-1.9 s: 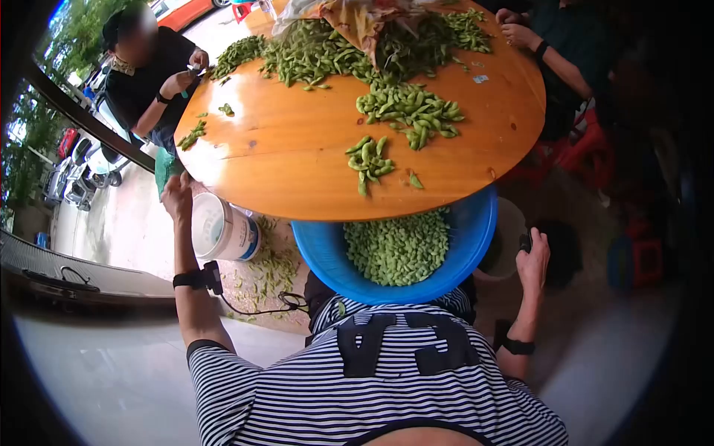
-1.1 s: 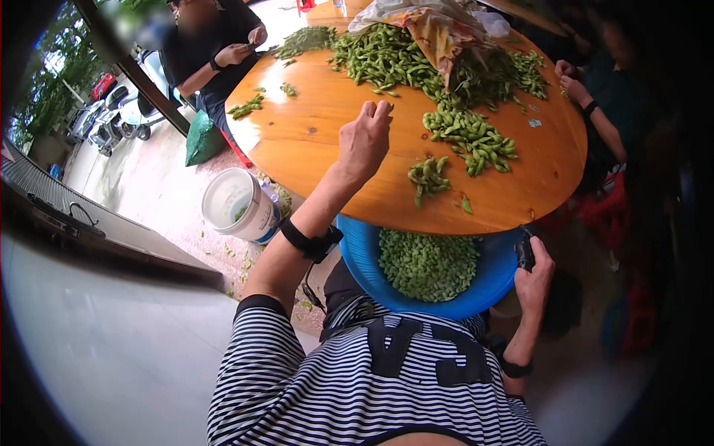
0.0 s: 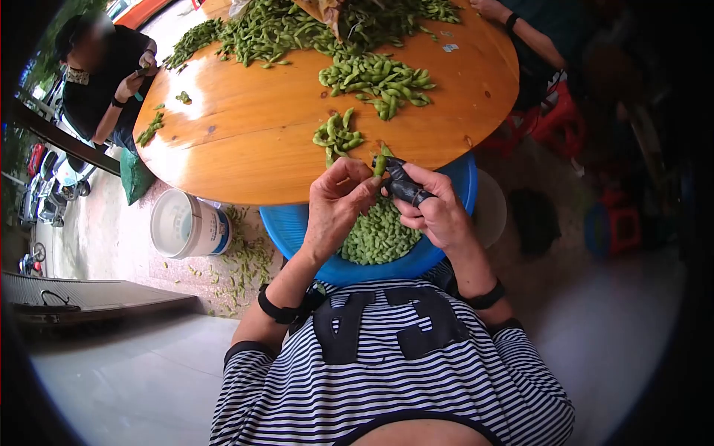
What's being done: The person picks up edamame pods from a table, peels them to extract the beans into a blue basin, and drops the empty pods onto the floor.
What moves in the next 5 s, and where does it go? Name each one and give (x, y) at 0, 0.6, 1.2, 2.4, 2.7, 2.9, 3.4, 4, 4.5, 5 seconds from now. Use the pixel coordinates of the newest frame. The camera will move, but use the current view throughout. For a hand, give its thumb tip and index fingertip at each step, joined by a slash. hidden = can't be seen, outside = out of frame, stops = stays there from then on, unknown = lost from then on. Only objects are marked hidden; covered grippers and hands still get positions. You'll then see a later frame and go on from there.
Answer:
green edamame pod: (379, 166) (387, 184) (391, 184) (405, 176) (397, 178) (407, 180) hidden hidden hidden hidden
green edamame pod: hidden hidden hidden hidden hidden hidden hidden (398, 149) (410, 166) (410, 181)
left hand: (378, 181)/(371, 181) (380, 197)/(371, 195) (392, 189)/(390, 182) (392, 177)/(405, 185) (393, 174)/(404, 178) (396, 196)/(411, 190) (346, 143)/(349, 142) (389, 150)/(388, 150) (403, 171)/(400, 176) (403, 184)/(407, 182)
right hand: (410, 195)/(387, 188) (425, 202)/(397, 188) (429, 216)/(410, 187) (439, 189)/(423, 181) (424, 208)/(412, 193) (436, 202)/(420, 193) (521, 201)/(524, 177) (439, 189)/(421, 166) (437, 196)/(416, 187) (443, 206)/(415, 180)

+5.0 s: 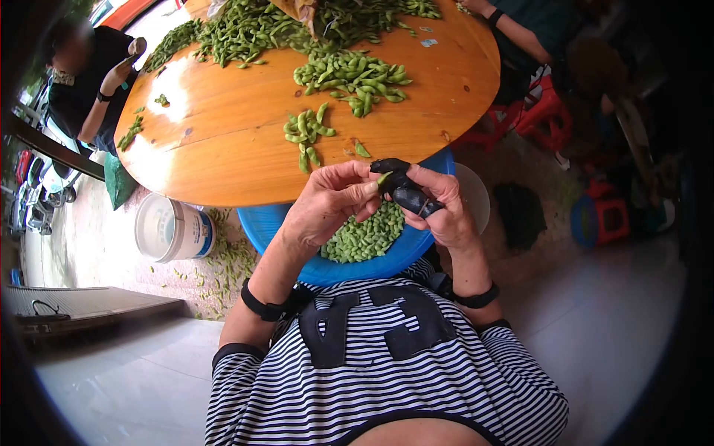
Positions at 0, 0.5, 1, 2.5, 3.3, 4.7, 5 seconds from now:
green edamame pod: (383, 178) (383, 166) (386, 170) (503, 166) hidden hidden hidden
green edamame pod: hidden hidden hidden (310, 156) (351, 164) (372, 170) (383, 172)
left hand: (374, 182)/(379, 180) (379, 176)/(374, 176) (382, 178)/(377, 177) (320, 178)/(317, 173) (342, 167)/(348, 174) (371, 176)/(366, 179) (376, 172)/(380, 180)
right hand: (417, 203)/(388, 177) (418, 200)/(392, 189) (414, 199)/(392, 183) (508, 192)/(511, 172) (388, 207)/(365, 181) (418, 208)/(402, 177) (409, 213)/(387, 188)

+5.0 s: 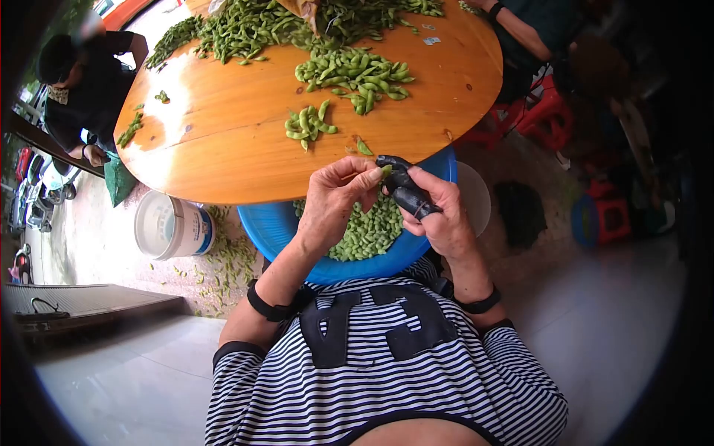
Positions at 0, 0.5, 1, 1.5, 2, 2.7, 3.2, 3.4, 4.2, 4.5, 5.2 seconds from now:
green edamame pod: (385, 171) (382, 172) (378, 173) (377, 174) (372, 173) (374, 178) (375, 175) (373, 176) (383, 175) (379, 183) (400, 178)
left hand: (378, 171)/(382, 178) (370, 171)/(372, 178) (383, 184)/(370, 171) (380, 180)/(372, 169) (367, 174)/(382, 177) (368, 176)/(374, 182) (373, 180)/(369, 192) (378, 184)/(375, 203) (376, 178)/(380, 191) (376, 187)/(376, 199) (379, 196)/(390, 192)
right hand: (411, 212)/(390, 187) (420, 199)/(391, 175) (398, 200)/(385, 174) (404, 204)/(391, 179) (395, 207)/(388, 180) (403, 202)/(387, 186) (398, 195)/(388, 176) (394, 189)/(391, 174) (419, 191)/(391, 168) (403, 199)/(389, 180) (423, 188)/(409, 168)

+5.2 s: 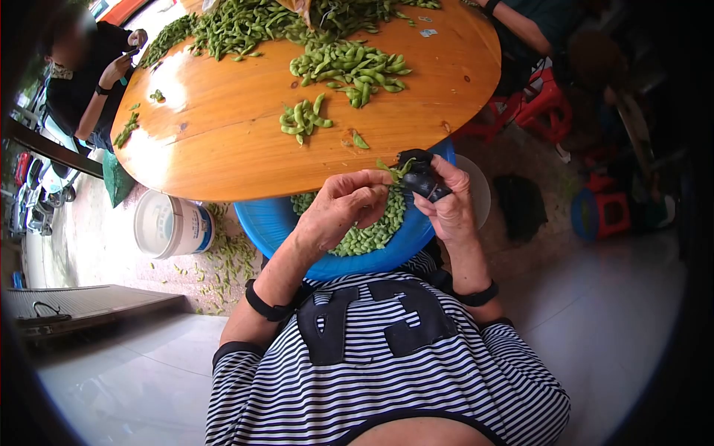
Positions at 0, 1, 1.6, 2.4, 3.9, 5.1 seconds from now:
green edamame pod: hidden (375, 149) (374, 176) (371, 178) (383, 175) (396, 173)
left hand: (375, 190)/(387, 185) (374, 159)/(367, 163) (362, 173)/(365, 175) (365, 183)/(366, 168) (382, 196)/(383, 186) (361, 203)/(383, 197)
right hand: (420, 181)/(406, 160) (405, 184)/(384, 172) (419, 192)/(391, 171) (404, 205)/(391, 180) (402, 189)/(393, 165) (433, 193)/(408, 161)

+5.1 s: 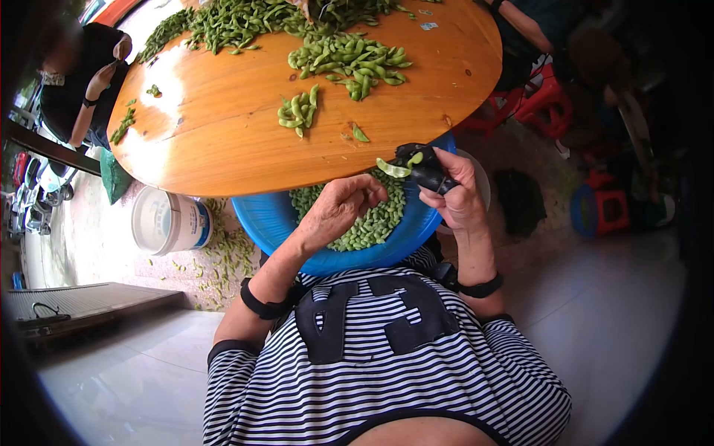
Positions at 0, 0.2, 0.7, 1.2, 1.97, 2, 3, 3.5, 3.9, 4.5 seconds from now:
green edamame pod: (397, 167) (460, 167) hidden hidden hidden hidden hidden hidden hidden hidden
green edamame pod: hidden hidden hidden (375, 143) (378, 164) (379, 161) (371, 164) hidden hidden hidden
green edamame pod: hidden hidden hidden hidden hidden hidden hidden hidden (324, 87) (372, 137)
left hand: (361, 198)/(383, 191) (354, 207)/(378, 198) (316, 96)/(310, 93) (370, 146)/(372, 154) (378, 163)/(375, 171) (378, 163)/(376, 171) (360, 171)/(378, 160) (292, 94)/(285, 101) (325, 99)/(318, 94) (362, 151)/(361, 150)
right hand: (435, 187)/(410, 154) (486, 183)/(474, 156) (487, 166)/(483, 147) (402, 177)/(382, 150) (418, 185)/(389, 169) (419, 185)/(389, 169) (402, 188)/(392, 159) (508, 194)/(507, 171) (433, 169)/(415, 142) (406, 170)/(381, 164)

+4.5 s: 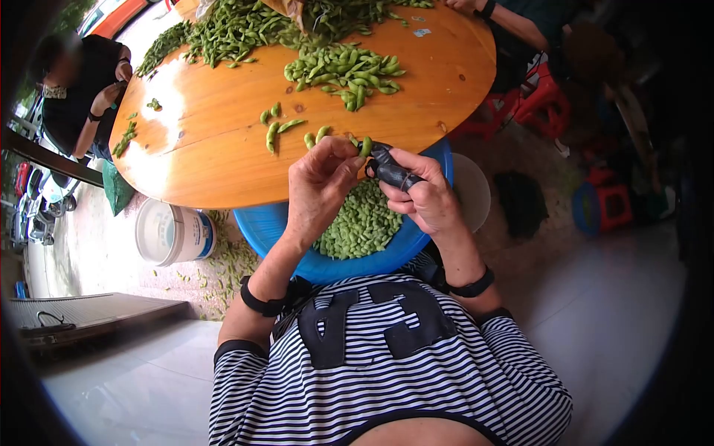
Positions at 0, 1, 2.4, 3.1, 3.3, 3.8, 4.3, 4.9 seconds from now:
green edamame pod: (366, 147) (360, 180) (359, 163) hidden hidden hidden hidden hidden
green edamame pod: (322, 133) (322, 133) (322, 133) (324, 130) (331, 120) (372, 158) (369, 167) (365, 162)
left hand: (358, 161)/(356, 160) (351, 181)/(360, 164) (355, 163)/(362, 155) (319, 137)/(316, 131) (324, 124)/(320, 116) (366, 161)/(368, 158) (374, 172)/(374, 177) (366, 166)/(367, 172)
right hand: (400, 179)/(376, 173) (399, 202)/(380, 177) (394, 190)/(371, 179) (503, 195)/(501, 174) (439, 182)/(427, 161) (405, 187)/(381, 170) (409, 192)/(379, 173) (403, 191)/(376, 162)

